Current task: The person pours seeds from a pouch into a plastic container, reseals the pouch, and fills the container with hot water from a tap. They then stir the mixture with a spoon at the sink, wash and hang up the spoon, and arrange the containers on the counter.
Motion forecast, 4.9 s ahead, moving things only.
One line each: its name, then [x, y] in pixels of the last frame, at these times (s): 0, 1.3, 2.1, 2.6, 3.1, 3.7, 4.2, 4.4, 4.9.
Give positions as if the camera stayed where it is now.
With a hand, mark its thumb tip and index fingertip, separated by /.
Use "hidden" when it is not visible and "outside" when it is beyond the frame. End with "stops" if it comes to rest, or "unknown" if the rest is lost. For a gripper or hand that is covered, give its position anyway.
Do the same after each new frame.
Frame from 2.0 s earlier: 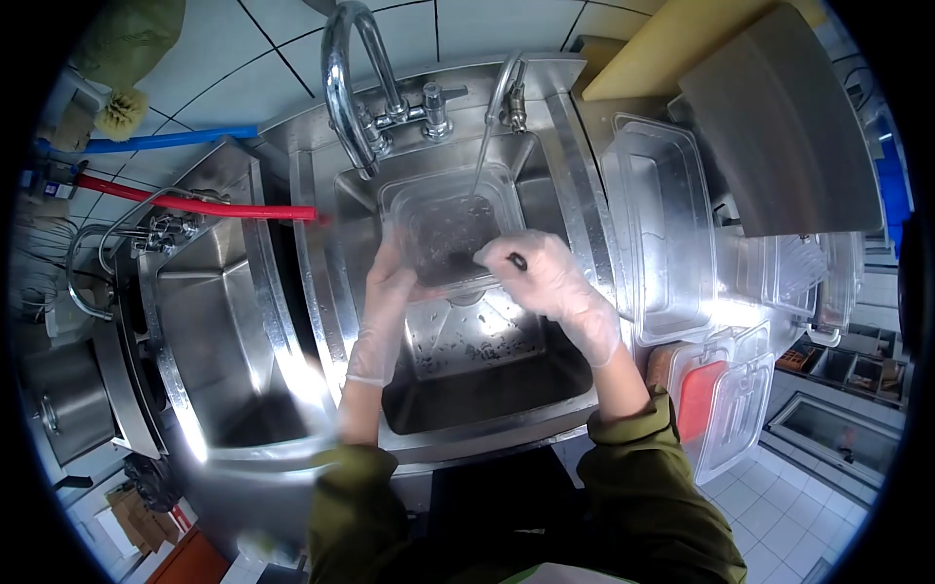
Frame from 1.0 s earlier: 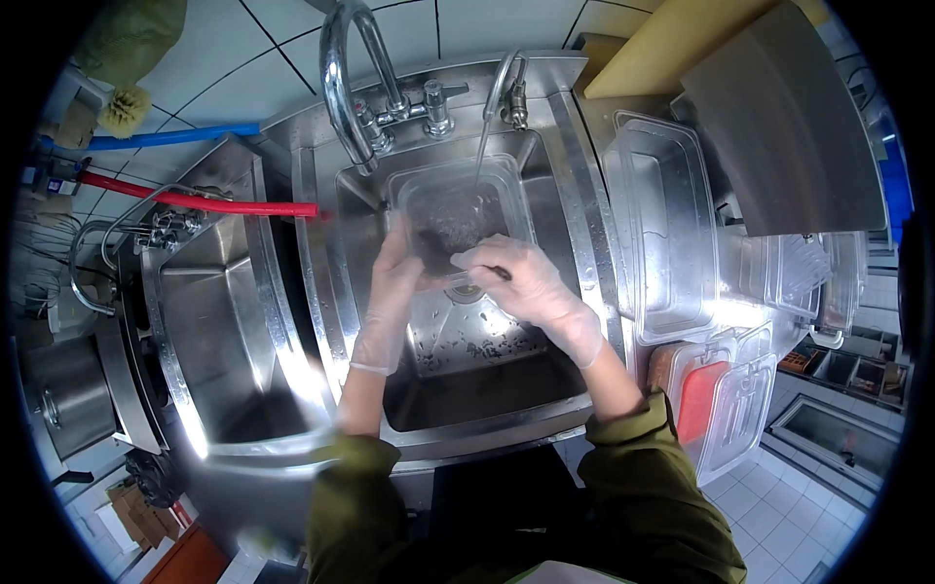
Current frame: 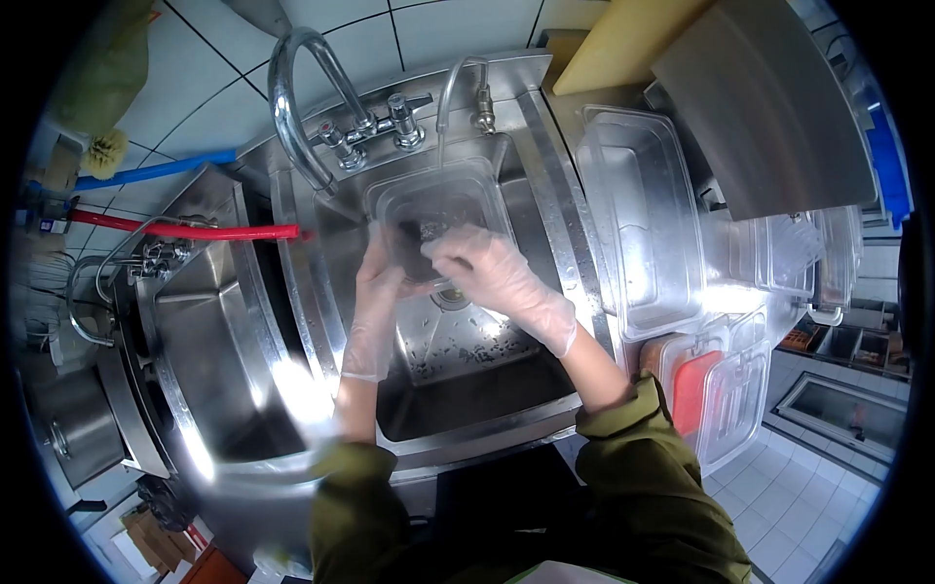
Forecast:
clear plastic container with dark seeds: [438, 223] [408, 194] [450, 215] [446, 212] [438, 216] [440, 222] [445, 219] [436, 222] [434, 315]
long black spoon: [430, 248] [485, 180] [510, 209] [530, 197] [468, 179] [456, 185] [461, 187] [459, 195] [478, 308]
left hand: [400, 273]/[387, 221] [374, 236]/[366, 197] [409, 251]/[398, 206] [404, 249]/[392, 204] [398, 253]/[386, 208] [390, 262]/[383, 219] [396, 264]/[386, 216] [391, 274]/[380, 224] [387, 370]/[363, 309]
right hand: [438, 260]/[432, 252] [502, 178]/[484, 154] [542, 179]/[527, 181] [553, 182]/[543, 191] [546, 159]/[525, 161] [476, 123]/[483, 119] [490, 116]/[498, 112] [507, 124]/[509, 122] [527, 269]/[517, 269]

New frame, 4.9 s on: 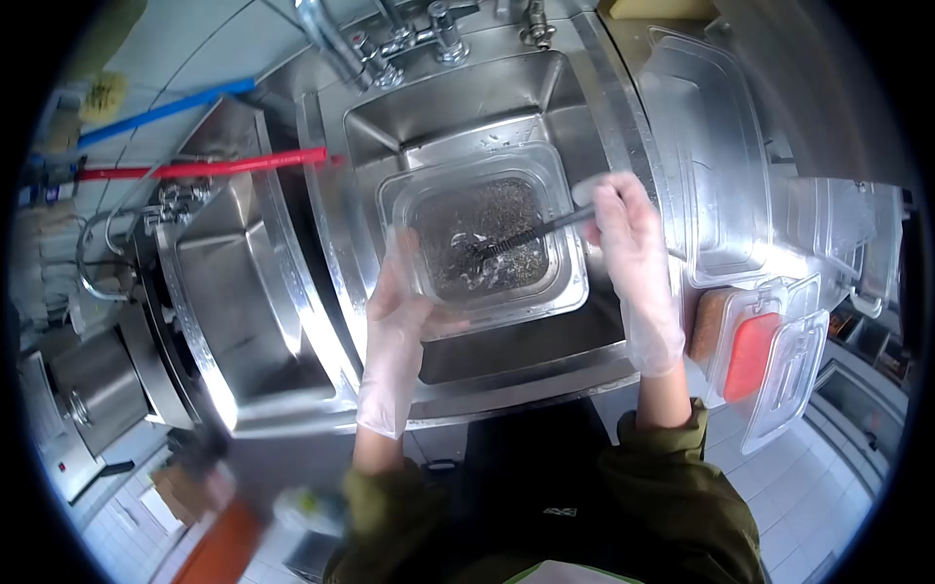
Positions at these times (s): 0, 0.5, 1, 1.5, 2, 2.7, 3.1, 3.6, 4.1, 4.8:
clear plastic container with dark seeds: [484, 238] [447, 337] [427, 360] [433, 359] [436, 377] [432, 405] [410, 407] [367, 375] [373, 412] [332, 434]
long black spoon: [538, 231] [541, 321] [540, 357] [460, 406] [502, 385] [527, 417] [531, 422] [611, 117] [504, 76] [445, 172]
chrome faucet lever handle: [443, 16] [443, 16] [443, 16] [443, 16] [443, 16] [443, 16] [443, 16] [443, 16] [452, 16] [426, 27]
left hand: [426, 303]/[399, 231] [397, 410]/[366, 337] [388, 430]/[350, 361] [396, 432]/[354, 361] [399, 451]/[356, 377] [392, 457]/[339, 399] [379, 470]/[330, 401] [358, 444]/[319, 391] [353, 487]/[326, 447] [318, 503]/[301, 450]
right hand: [597, 188]/[584, 189] [667, 315]/[651, 293] [594, 494]/[613, 451] [502, 470]/[477, 466] [539, 471]/[525, 488] [587, 506]/[583, 501] [605, 526]/[587, 536] [776, 122]/[733, 105] [454, 17]/[466, 11] [431, 136]/[436, 135]

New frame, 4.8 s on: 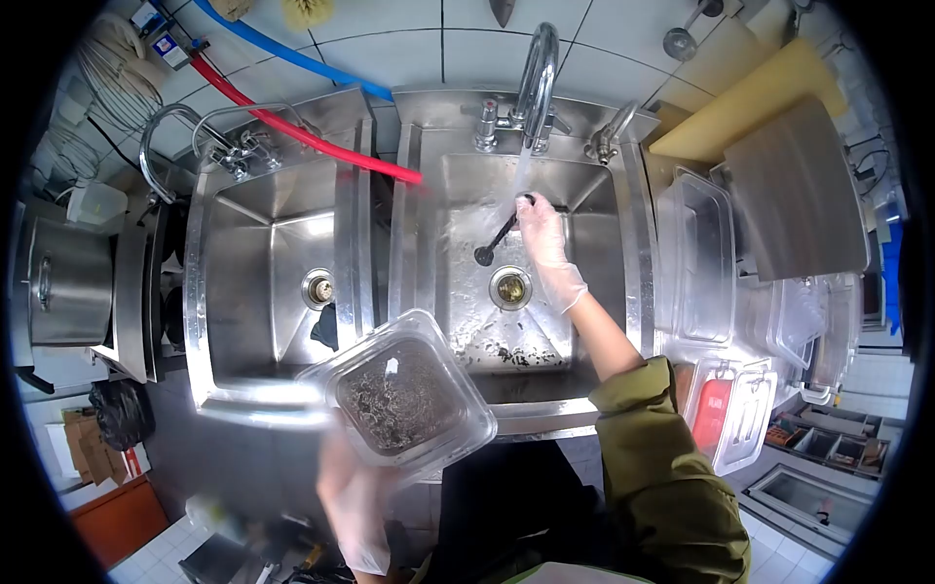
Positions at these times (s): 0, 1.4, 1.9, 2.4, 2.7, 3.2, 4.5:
clear plastic container with dark seeds: [399, 397] [478, 465] [505, 439] [467, 418] [430, 445] [490, 491] [803, 487]
long black spoon: [503, 232] [780, 8] outside stops
left hand: [370, 462]/[341, 416] [409, 483]/[364, 417] [423, 503]/[374, 434] [403, 493]/[367, 447] [393, 531]/[346, 477] [398, 527]/[362, 463] [764, 484]/[771, 431]

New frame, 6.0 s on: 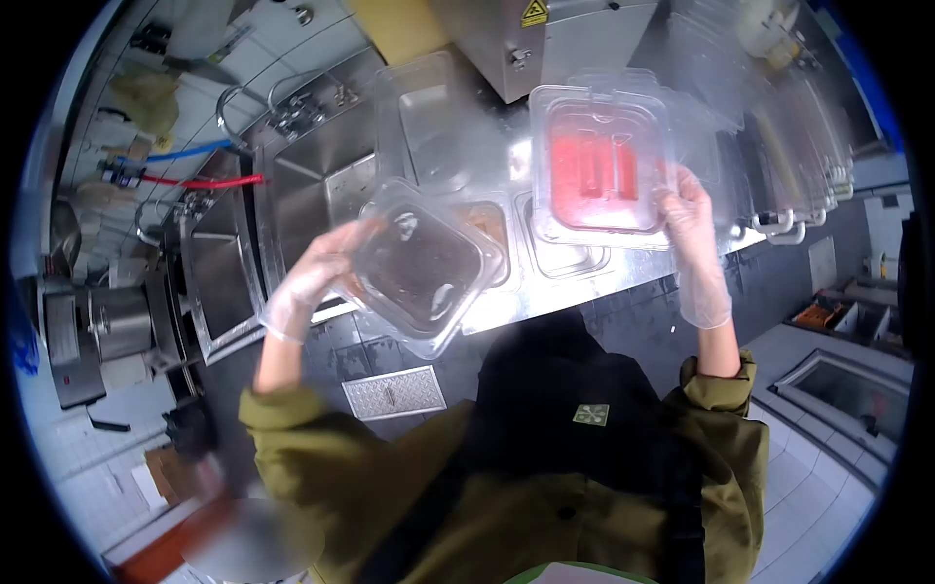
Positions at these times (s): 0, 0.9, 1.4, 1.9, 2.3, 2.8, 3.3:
clear plastic container with dark seeds: [419, 266] [512, 253] [512, 253] [512, 253] [512, 253] [512, 253] hidden
lidded clear container with red contents: [602, 168] [520, 226] [667, 273] [731, 276] [681, 250] [529, 250] [444, 256]
clear plastic lid: [627, 119] [627, 119] [619, 109] [546, 107] [452, 244] [424, 249] hidden
left hand: [352, 266]/[376, 219] [418, 210]/[430, 192] [648, 125]/[670, 94] [615, 39]/[616, 33] [421, 211]/[432, 197] [403, 219]/[391, 196] [393, 277]/[382, 237]
right hand: [653, 185]/[653, 158] [579, 232]/[581, 201] [707, 309]/[712, 282] [767, 302]/[768, 282] [727, 273]/[724, 249] [593, 259]/[587, 229] [498, 269]/[502, 239]

